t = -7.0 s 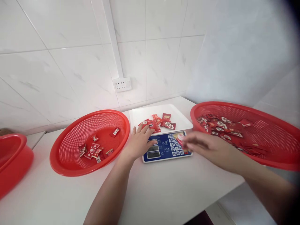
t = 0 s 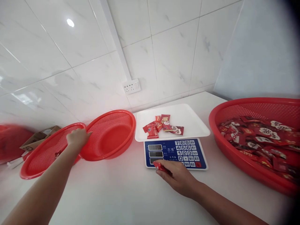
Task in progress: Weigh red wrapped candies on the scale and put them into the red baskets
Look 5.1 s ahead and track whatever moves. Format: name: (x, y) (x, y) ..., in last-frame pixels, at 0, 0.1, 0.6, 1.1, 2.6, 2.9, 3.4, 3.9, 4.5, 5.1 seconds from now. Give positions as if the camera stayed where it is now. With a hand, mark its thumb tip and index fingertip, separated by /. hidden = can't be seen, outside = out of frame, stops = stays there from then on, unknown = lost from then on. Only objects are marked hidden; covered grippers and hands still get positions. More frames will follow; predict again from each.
small red wrapped candy: (158, 166) (158, 167) (159, 170) (181, 141) (179, 118) (177, 118) (178, 117) (181, 114) (163, 121) (163, 121)
handful of red wrapped candies: (151, 130) (151, 130) (156, 128) (124, 117) (110, 143) stops
bunch of red and gold wrapped candies: (163, 119) (163, 119) (163, 119) (163, 119) (166, 118) (161, 119) (126, 115) (112, 130) stops
left hand: (101, 128)/(95, 130) (112, 126)/(108, 123) (158, 131)/(155, 120) (125, 123)/(129, 114) (172, 123)/(169, 118) (160, 124)/(162, 120) (124, 119)/(126, 114) (174, 133)/(174, 127) (123, 144)/(122, 136) (140, 132)/(130, 113)
right hand: (158, 170)/(154, 168) (158, 172)/(154, 170) (158, 173)/(154, 172) (180, 144)/(177, 147) (177, 120)/(176, 120) (176, 121)/(175, 121) (177, 120)/(175, 120) (179, 117)/(175, 116) (172, 120)/(170, 112) (254, 152)/(231, 136)

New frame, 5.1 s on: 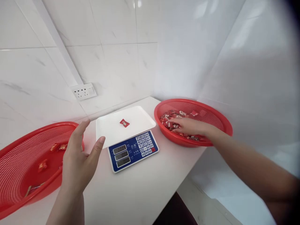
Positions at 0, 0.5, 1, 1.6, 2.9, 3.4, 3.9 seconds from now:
small orange wrapped candy: hidden hidden (171, 119) (111, 131) stops
wide red packet with gold lettering: hidden hidden (177, 110) (124, 117) (125, 132) stops
left hand: (101, 137)/(87, 119) (101, 136)/(95, 126) (99, 137)/(97, 127) (82, 135)/(82, 126) (90, 133)/(91, 126) (95, 134)/(95, 128) (96, 134)/(96, 128)
right hand: (176, 130)/(166, 124) (184, 126)/(177, 124) (172, 114)/(172, 113) (124, 123)/(123, 118) unknown

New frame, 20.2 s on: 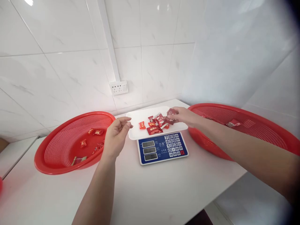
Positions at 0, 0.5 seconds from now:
dark red candy packet: (172, 112) (216, 115)
left hand: (130, 123)/(130, 119) (122, 119)/(122, 115)
right hand: (167, 116)/(167, 114) (208, 116)/(208, 116)

